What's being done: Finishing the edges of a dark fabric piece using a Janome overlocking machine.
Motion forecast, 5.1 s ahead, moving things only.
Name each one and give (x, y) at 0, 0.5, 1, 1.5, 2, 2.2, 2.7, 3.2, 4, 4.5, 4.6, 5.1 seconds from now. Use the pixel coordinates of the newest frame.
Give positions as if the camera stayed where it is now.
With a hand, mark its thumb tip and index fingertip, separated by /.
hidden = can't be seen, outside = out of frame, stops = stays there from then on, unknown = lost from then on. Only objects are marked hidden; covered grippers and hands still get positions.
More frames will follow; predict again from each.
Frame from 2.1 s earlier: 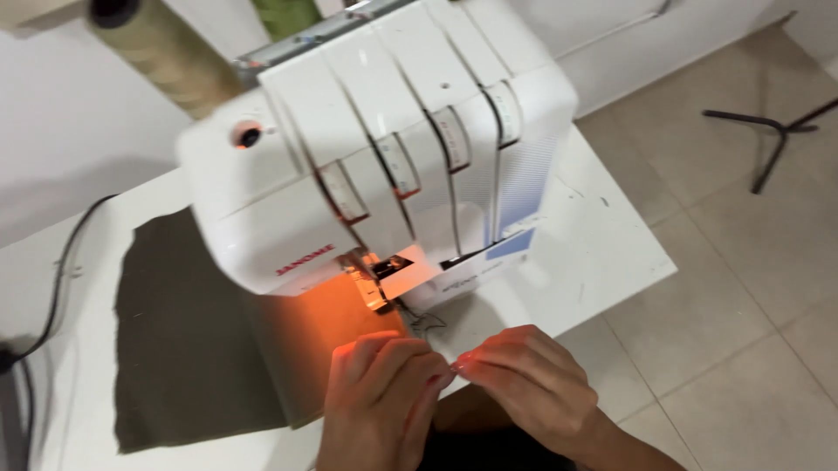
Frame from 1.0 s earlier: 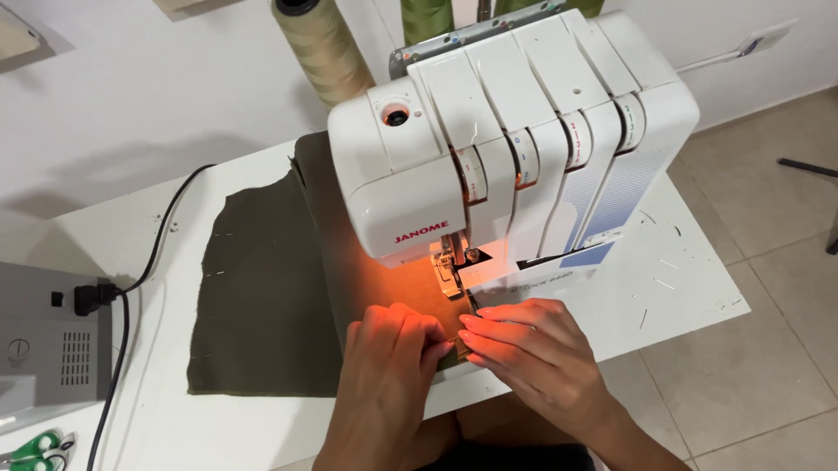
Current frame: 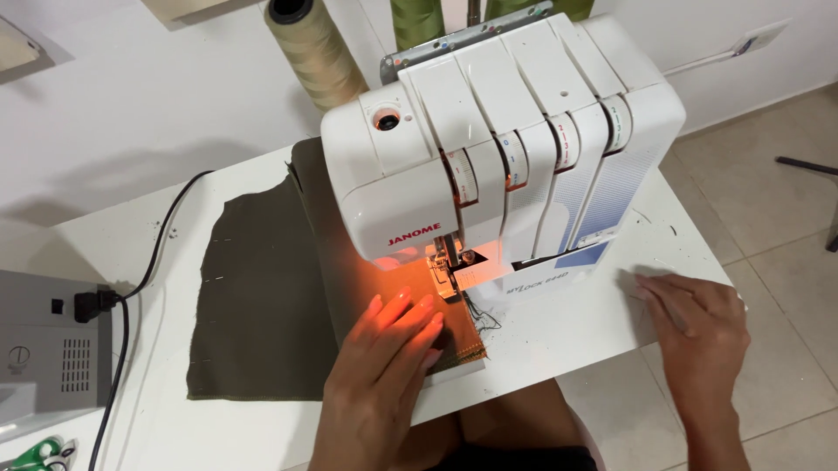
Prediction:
dark olive fabric piece: (291, 290) (293, 291) (292, 281) (294, 267) (291, 259) (291, 255) (286, 253) (283, 253) (273, 249) (271, 247) (270, 247) (257, 243)
trimmed fabric strip with threads: (481, 315) (481, 315) (481, 315) (481, 315) (481, 315) (481, 315) (490, 322) (494, 331) (521, 331) stops
left hand: (430, 349)/(438, 322) (433, 371)/(445, 348) (431, 368)/(439, 339) (420, 350)/(427, 320) (412, 332)/(422, 302) (411, 324)/(421, 298) (403, 311)/(418, 289) (403, 303)/(420, 280) (403, 281)/(385, 314) (381, 277)/(376, 292) (379, 273)/(374, 288) (352, 236)/(344, 228)
right hand: (642, 293)/(642, 281) (520, 356)/(521, 343) (481, 350)/(465, 345) (484, 360)/(462, 339) (480, 359)/(460, 333) (483, 361)/(461, 332) (530, 367)/(508, 350) (518, 349)/(518, 340) (538, 345)/(528, 334) (539, 338)/(530, 328) stops

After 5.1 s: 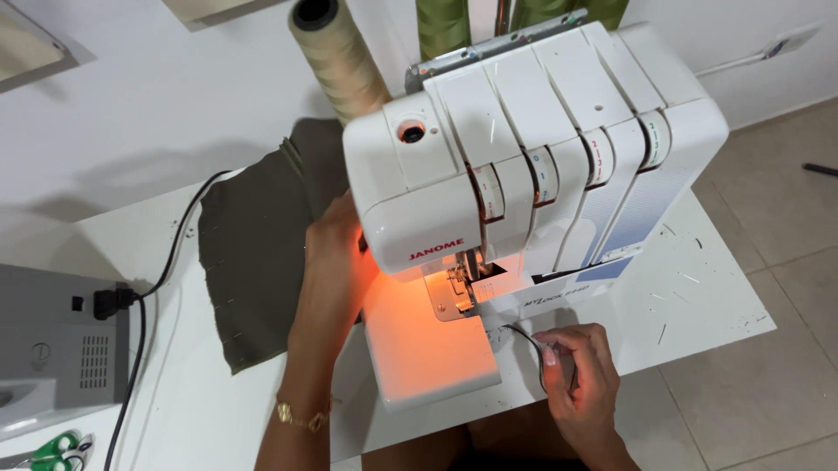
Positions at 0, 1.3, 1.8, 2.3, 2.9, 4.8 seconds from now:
dark olive fabric piece: (268, 249) (183, 291) (241, 344) (229, 344) (237, 378) hidden
trimmed fabric strip with threads: (534, 344) (545, 370) stops
left hand: (364, 242)/(356, 235) (253, 163)/(258, 165) (323, 358)/(323, 352) (338, 388)/(326, 368) (207, 232)/(200, 240) unknown
right hand: (550, 351)/(540, 337) (576, 354)/(559, 343) (417, 323)/(364, 282) (411, 359)/(376, 324) (355, 374)/(291, 359) (669, 330)/(677, 314)

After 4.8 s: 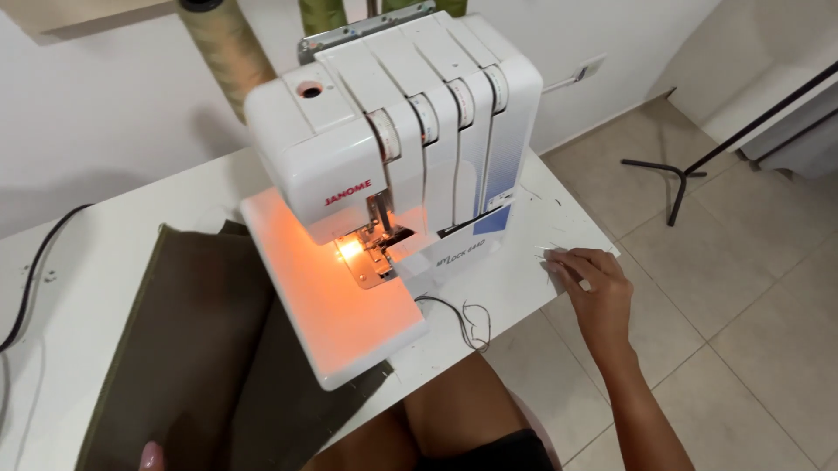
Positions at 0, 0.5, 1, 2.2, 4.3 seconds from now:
dark olive fabric piece: hidden (224, 383) (202, 403) (180, 444) (338, 388)
right hand: (556, 267)/(558, 251) (552, 233)/(544, 229) outside/(295, 459) outside (404, 407)/(420, 419)

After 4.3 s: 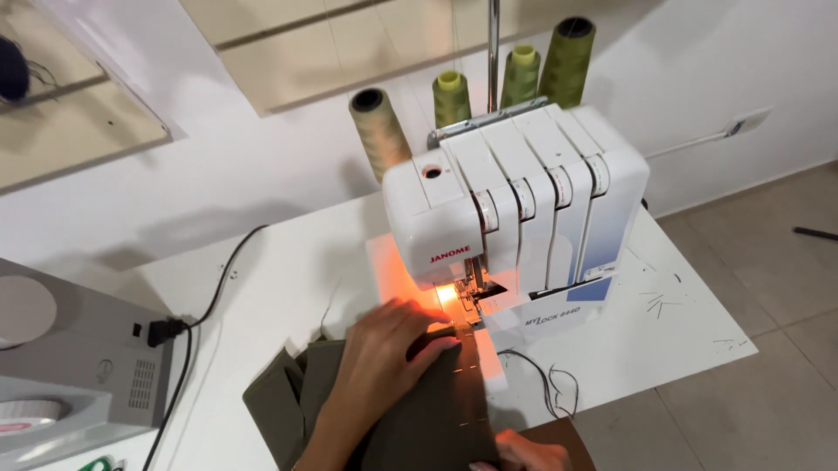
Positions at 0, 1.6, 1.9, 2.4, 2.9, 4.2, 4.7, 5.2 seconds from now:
dark olive fabric piece: (412, 419) (408, 415) (416, 406) (369, 393) (374, 374) (370, 405) (425, 415) (429, 417)
left hand: (453, 342)/(444, 331) (365, 214)/(441, 213) (365, 208)/(422, 192) (428, 379)/(425, 339) (428, 370)/(438, 329) (448, 344)/(447, 335) (444, 331)/(452, 317) (445, 335)/(458, 318)
right hand: (471, 456)/outside (504, 402)/(474, 390) (461, 415)/(457, 378) (456, 401)/(454, 365) (462, 398)/(452, 365) (504, 436)/(510, 407) (494, 465)/(507, 443) outside/(512, 462)

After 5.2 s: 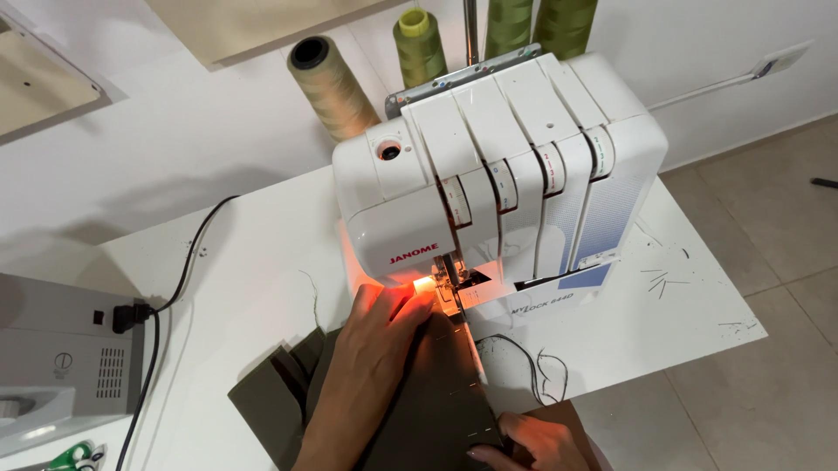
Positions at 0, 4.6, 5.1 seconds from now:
dark olive fabric piece: (406, 406) (358, 379) (360, 381)
left hand: (420, 324)/(434, 306) (417, 346)/(427, 292) (412, 327)/(428, 288)

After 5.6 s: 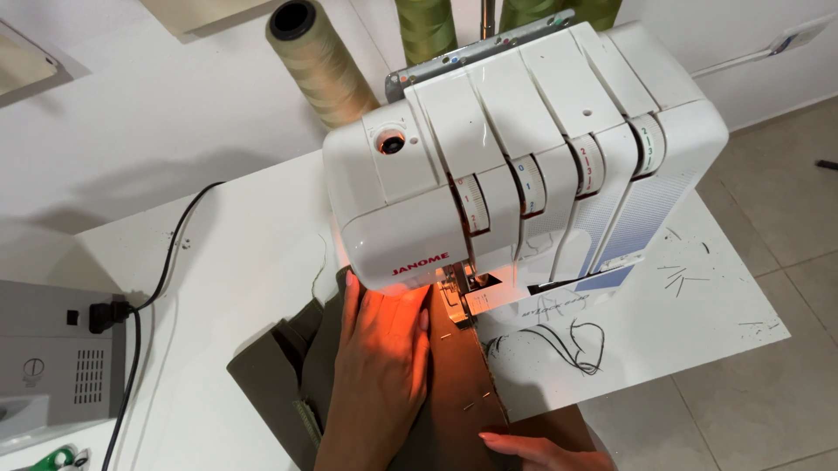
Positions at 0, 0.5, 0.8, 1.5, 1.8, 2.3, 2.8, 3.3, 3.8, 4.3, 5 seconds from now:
dark olive fabric piece: (393, 392) (409, 384) (417, 384) (408, 377) (408, 375) (401, 366) (396, 362) (381, 368) (340, 352) (337, 340) (336, 335)
left hand: (419, 320)/(434, 285) (415, 301)/(419, 305) (412, 295)/(422, 286) (388, 294)/(391, 321) (390, 282)/(426, 273) (385, 273)/(411, 264) (403, 266)/(410, 223) (383, 260)/(400, 232) (424, 357)/(439, 329) (418, 345)/(434, 319) (417, 324)/(431, 296)
right hand: outside/(493, 436) outside/(495, 430) outside/(494, 432) outside/(477, 419) outside/(473, 407) (487, 458)/(470, 399) (484, 454)/(466, 393) (499, 440)/(479, 413) (490, 438)/(476, 433) (489, 430)/(469, 421) (499, 416)/(471, 405)

